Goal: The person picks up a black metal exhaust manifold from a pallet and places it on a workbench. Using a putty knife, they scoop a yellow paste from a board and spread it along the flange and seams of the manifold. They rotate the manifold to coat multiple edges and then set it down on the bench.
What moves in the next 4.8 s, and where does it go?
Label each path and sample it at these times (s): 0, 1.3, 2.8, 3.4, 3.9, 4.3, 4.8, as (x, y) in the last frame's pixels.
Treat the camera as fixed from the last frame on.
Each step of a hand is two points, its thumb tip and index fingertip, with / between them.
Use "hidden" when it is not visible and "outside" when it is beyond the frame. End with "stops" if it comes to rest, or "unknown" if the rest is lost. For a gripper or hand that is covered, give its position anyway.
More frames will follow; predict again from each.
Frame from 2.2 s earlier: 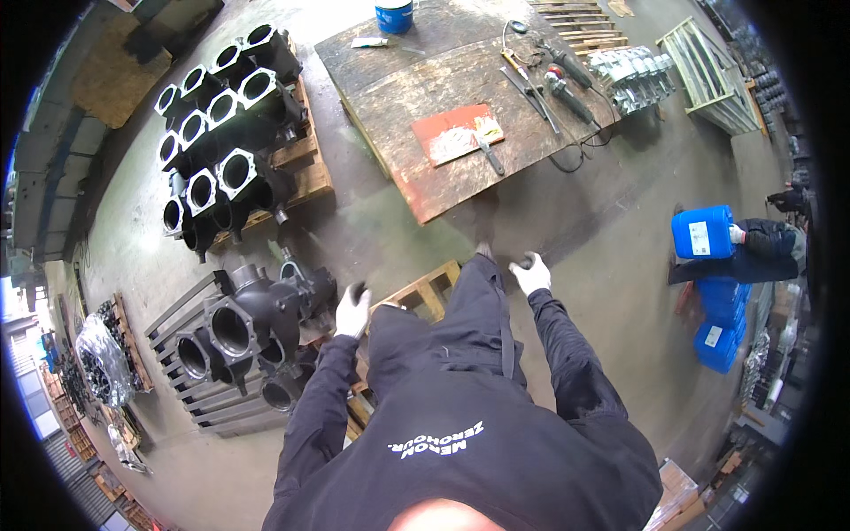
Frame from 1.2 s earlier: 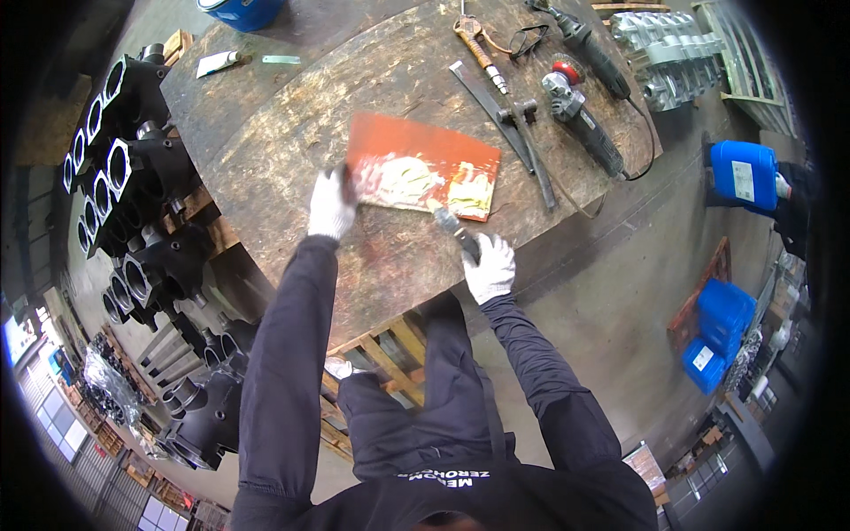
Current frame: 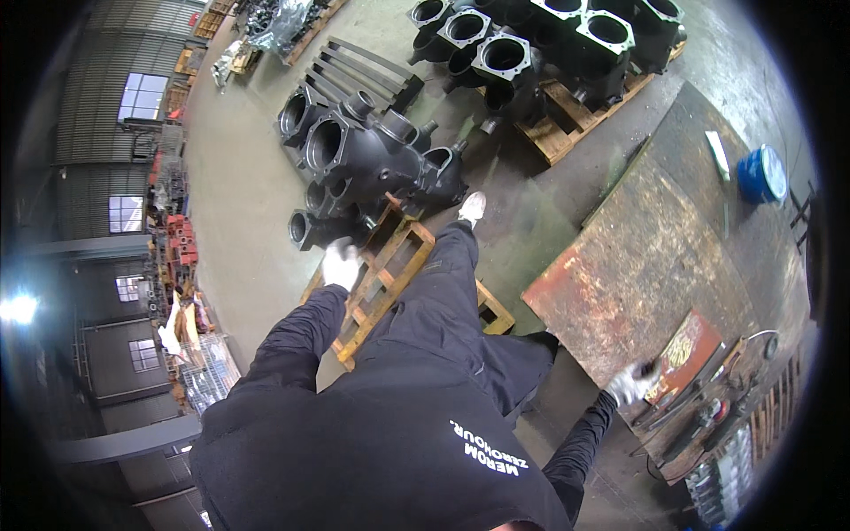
putty knife: (660, 370) hidden hidden (667, 405) stops
black metal exhaust manifold: (368, 155) (434, 174) (687, 269) (674, 273) (677, 248) (688, 227) (708, 213)
left hand: (351, 250)/(346, 242) (368, 174)/(376, 175) (631, 191)/(618, 197) (680, 158)/(662, 151) (650, 302)/(694, 289) (698, 235)/(704, 226) (719, 146)/(717, 136)
right hand: (644, 359)/(658, 362) (542, 183)/(547, 197) (696, 383)/(687, 381) (635, 372)/(636, 360) (601, 279)/(604, 276) (611, 264)/(609, 266) (645, 271)/(653, 274)

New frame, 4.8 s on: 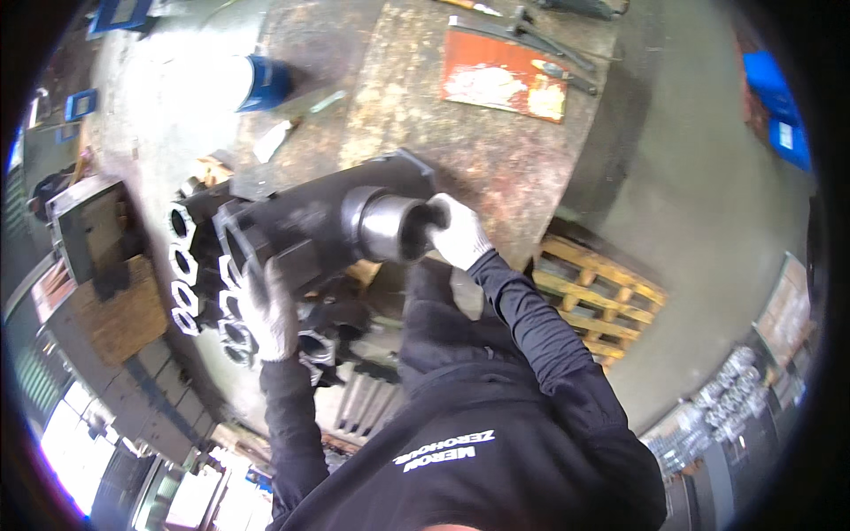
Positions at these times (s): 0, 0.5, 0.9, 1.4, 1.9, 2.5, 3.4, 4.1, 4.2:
putty knife: (564, 76) (558, 75) (590, 121) (570, 127) (566, 137) (558, 148) (385, 228) stops
black metal exhaust manifold: (335, 223) (340, 231) (343, 226) (347, 224) stops
left hand: (268, 267)/(261, 253) (270, 288)/(250, 283) (261, 288)/(249, 276) (257, 285)/(250, 269) (265, 282)/(257, 268) (280, 270)/(269, 257) (329, 261)/(303, 253) stops
right hand: (432, 227)/(431, 211) (579, 87)/(573, 71) (582, 128)/(589, 111) (572, 146)/(576, 134) (564, 148)/(568, 136) (566, 150)/(553, 146) (409, 269)/(399, 242) (408, 259)/(400, 228) (407, 259)/(398, 229)

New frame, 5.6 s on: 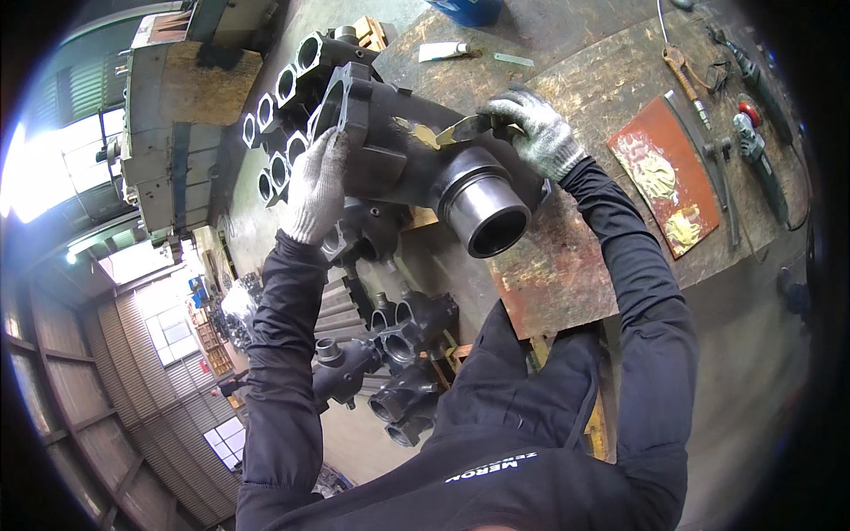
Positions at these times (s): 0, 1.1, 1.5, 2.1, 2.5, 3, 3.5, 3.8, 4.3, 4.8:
putty knife: (474, 127) (437, 126) (439, 118) (513, 96) (675, 275) (650, 275) (557, 151) (442, 120) (422, 103) (407, 97)
black metal exhaust manifold: (436, 157) (424, 147) (425, 148) (427, 161) (413, 166) (410, 160) (431, 155) (428, 151) stops
left hand: (337, 140)/(342, 136) (319, 143)/(326, 135) (316, 141)/(324, 135) (299, 148)/(306, 143) (273, 161)/(274, 143) (270, 151)/(277, 137) (325, 149)/(328, 139) (337, 155)/(334, 140) (329, 155)/(326, 137) (322, 171)/(326, 143)
right hand: (516, 133)/(488, 107) (471, 122)/(444, 99) (474, 112)/(448, 94) (544, 128)/(540, 100) (664, 288)/(675, 271) (653, 282)/(653, 268) (583, 183)/(570, 156) (497, 125)/(452, 113) (467, 105)/(430, 94) (428, 90)/(418, 85)

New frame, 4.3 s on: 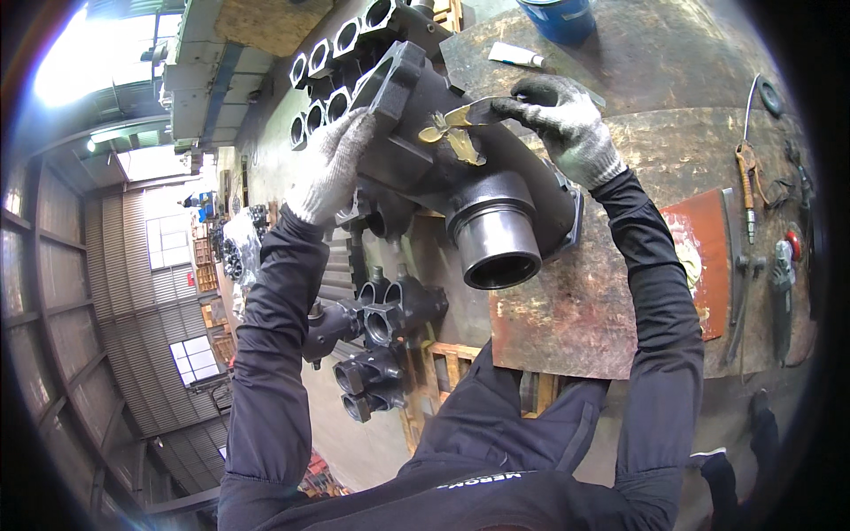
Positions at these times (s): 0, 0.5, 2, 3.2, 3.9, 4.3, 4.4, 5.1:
putty knife: (478, 113) (464, 98) (470, 118) (485, 145) (490, 137) (476, 137) (479, 138) (481, 129)
left hand: (361, 137)/(365, 114) (351, 148)/(363, 119) (345, 126)/(353, 115) (348, 134)/(356, 119) (347, 147)/(351, 120) stops
right hand: (525, 130)/(490, 107) (489, 99)/(480, 90) (506, 145)/(480, 116) (526, 164)/(495, 140) (533, 155)/(490, 136) (520, 152)/(480, 129) (526, 155)/(484, 137) (529, 152)/(500, 126)

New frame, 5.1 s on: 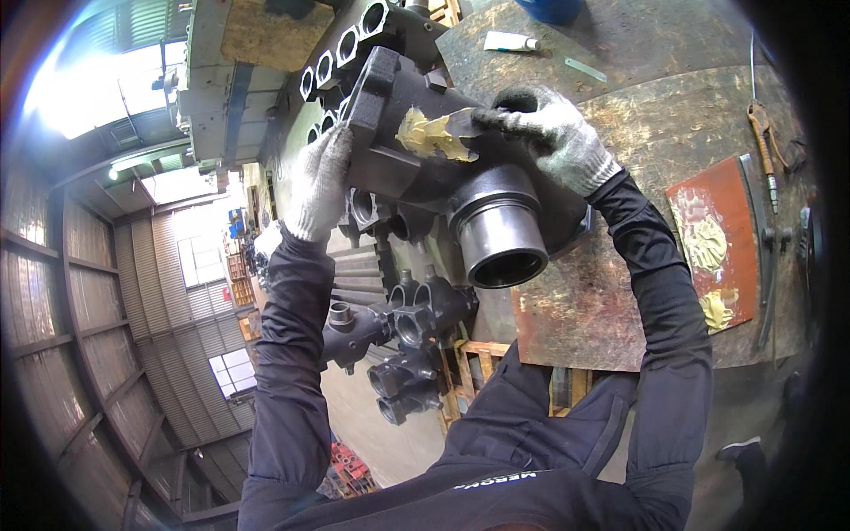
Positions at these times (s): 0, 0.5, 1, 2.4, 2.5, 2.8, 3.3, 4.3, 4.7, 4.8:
putty knife: (473, 121) (457, 122) (501, 123) (481, 123) (477, 122) (447, 112) (468, 128) (596, 130) (603, 243) (597, 244)
left hand: (346, 158)/(348, 130) (348, 158)/(349, 129) (345, 166)/(344, 126) (345, 162)/(348, 130) (346, 161)/(349, 129) (351, 159)/(355, 127) (346, 159)/(348, 129) (332, 138)/(345, 130) (316, 120)/(336, 127) (315, 120)/(335, 128)
right hand: (527, 138)/(490, 115) (514, 139)/(469, 110) (556, 136)/(518, 119) (540, 138)/(483, 130) (533, 132)/(480, 126) (490, 120)/(458, 101) (531, 144)/(485, 125) (596, 160)/(594, 133) (588, 255)/(603, 244) (585, 257)/(598, 246)

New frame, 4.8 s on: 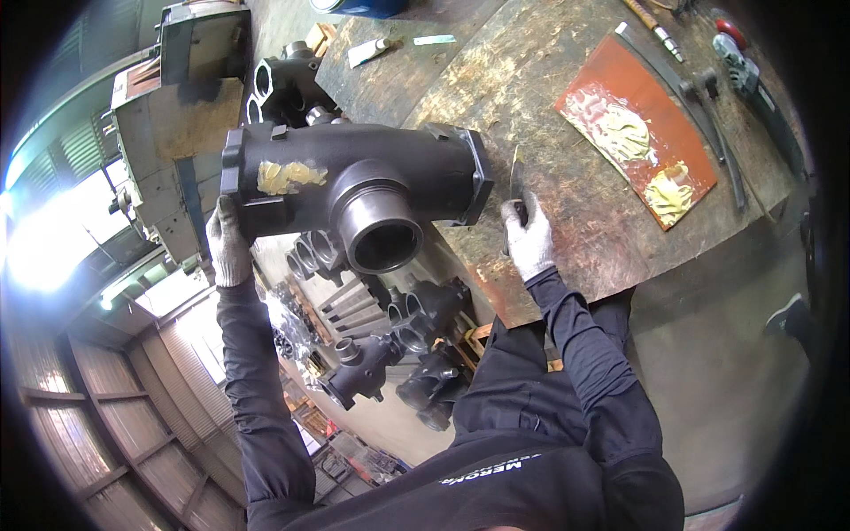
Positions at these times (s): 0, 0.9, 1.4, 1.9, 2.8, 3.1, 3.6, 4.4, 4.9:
putty knife: (517, 190) (640, 232) (645, 250) (495, 177) (462, 184) (474, 175) (477, 180) (461, 180) (480, 178)
black metal exhaust manifold: (352, 181) (381, 195) (379, 201) (372, 189) (353, 181) stops
left hand: (222, 203)/(243, 201) (266, 227)/(281, 208) (267, 228)/(290, 209) (235, 230)/(257, 218) (218, 220)/(242, 220) (218, 218)/(244, 214) stops
right hand: (508, 208)/(520, 191) (639, 250)/(639, 233) (647, 249)/(652, 230) (498, 204)/(503, 180) (466, 214)/(464, 180) (477, 198)/(475, 171) (478, 208)/(479, 177) (456, 208)/(463, 174) (484, 200)/(484, 173)

